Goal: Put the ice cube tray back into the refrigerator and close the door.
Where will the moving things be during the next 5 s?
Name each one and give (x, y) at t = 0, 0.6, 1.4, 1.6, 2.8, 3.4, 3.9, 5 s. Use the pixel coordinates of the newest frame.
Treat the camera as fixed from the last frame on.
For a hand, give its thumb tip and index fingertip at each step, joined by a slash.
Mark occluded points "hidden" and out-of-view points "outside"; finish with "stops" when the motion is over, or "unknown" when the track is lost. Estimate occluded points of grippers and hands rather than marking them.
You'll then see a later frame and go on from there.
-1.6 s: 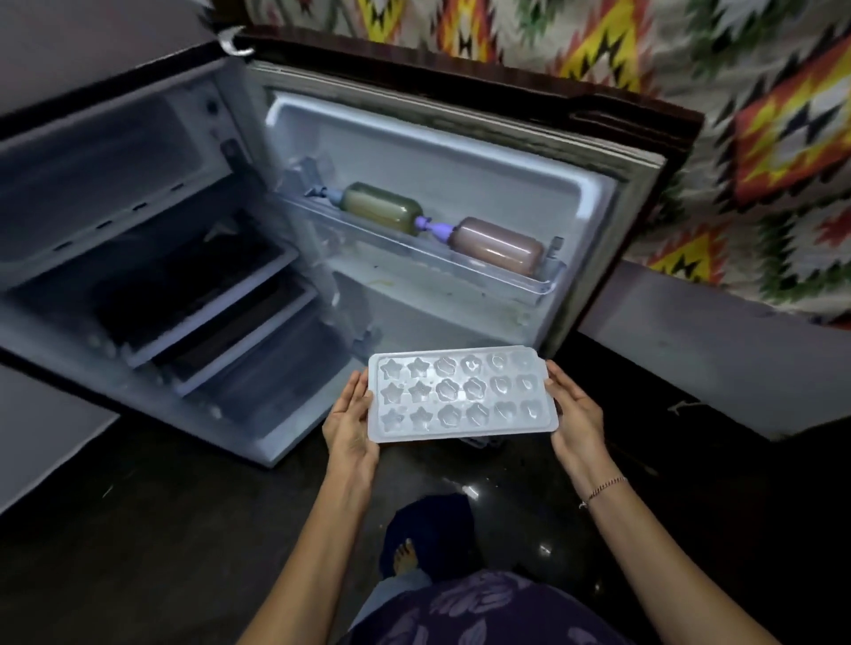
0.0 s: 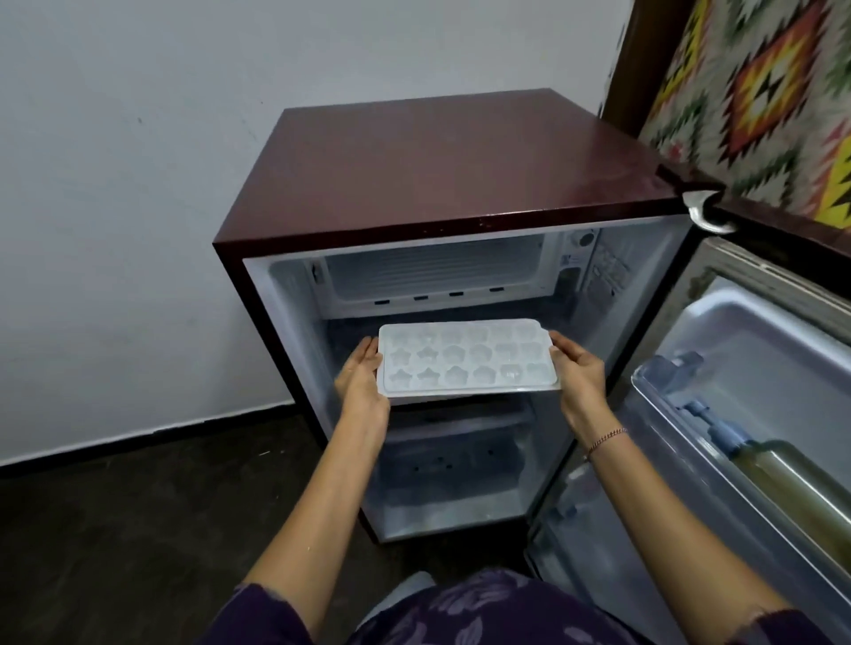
white ice cube tray: (467, 356) (445, 290) (432, 263) (429, 257) (434, 254) (434, 261) stops
left hand: (388, 363)/(373, 344) (365, 290)/(370, 278) unknown
right hand: (546, 348)/(546, 335) (514, 285)/(512, 279) unknown

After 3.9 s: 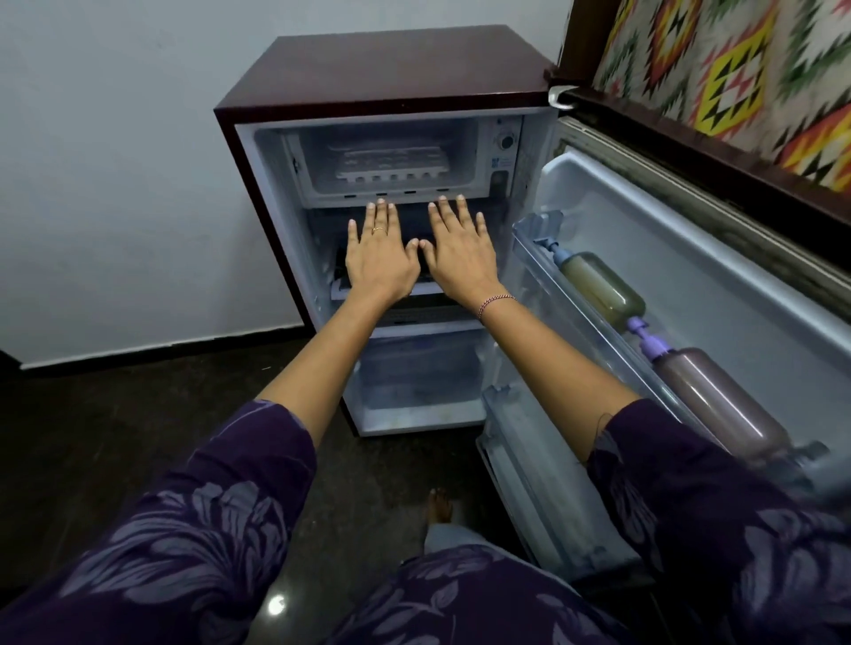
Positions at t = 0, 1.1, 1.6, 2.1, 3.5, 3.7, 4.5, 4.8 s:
maroon refrigerator door: (638, 339) (638, 339) (729, 446) (753, 465) (637, 405) (570, 385) (426, 316) (416, 296)
left hand: (411, 236)/(384, 201) (806, 256)/(735, 188) outside outside (423, 401)/(444, 352) (356, 383)/(371, 327) (338, 333)/(289, 313) (309, 309)/(298, 318)
right hand: (424, 237)/(437, 202) outside outside outside (515, 436)/(535, 373) (443, 424)/(474, 360) (300, 365)/(333, 318) (291, 374)/(319, 335)

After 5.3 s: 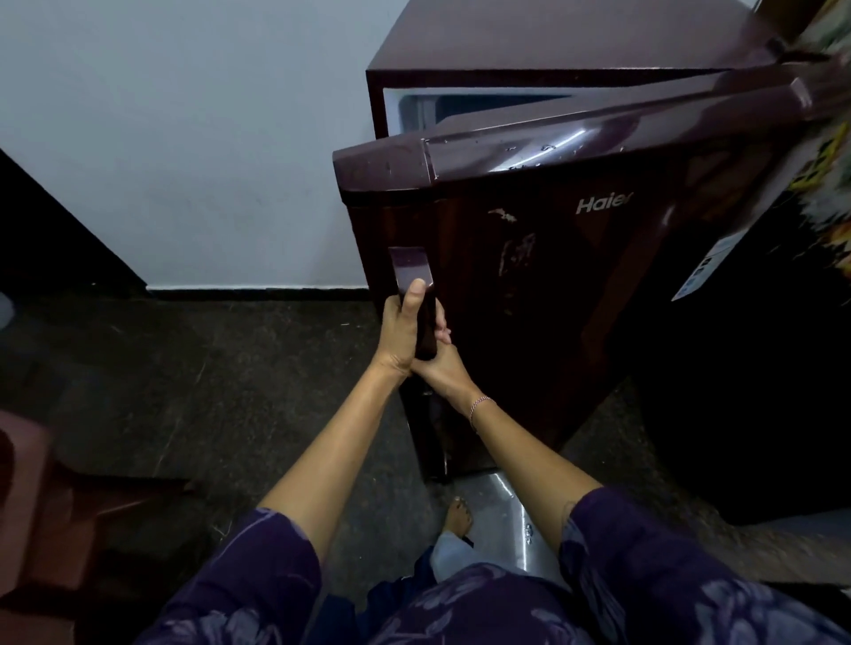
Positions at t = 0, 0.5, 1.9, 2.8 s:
maroon refrigerator door: (565, 266) (535, 219) (517, 185) (501, 215)
left hand: (434, 276)/(442, 320) (404, 214)/(417, 271) (395, 177)/(414, 229) (418, 263)/(384, 224)
right hand: (394, 359)/(398, 343) (382, 311)/(385, 306) (384, 269)/(386, 258) (414, 287)/(432, 273)

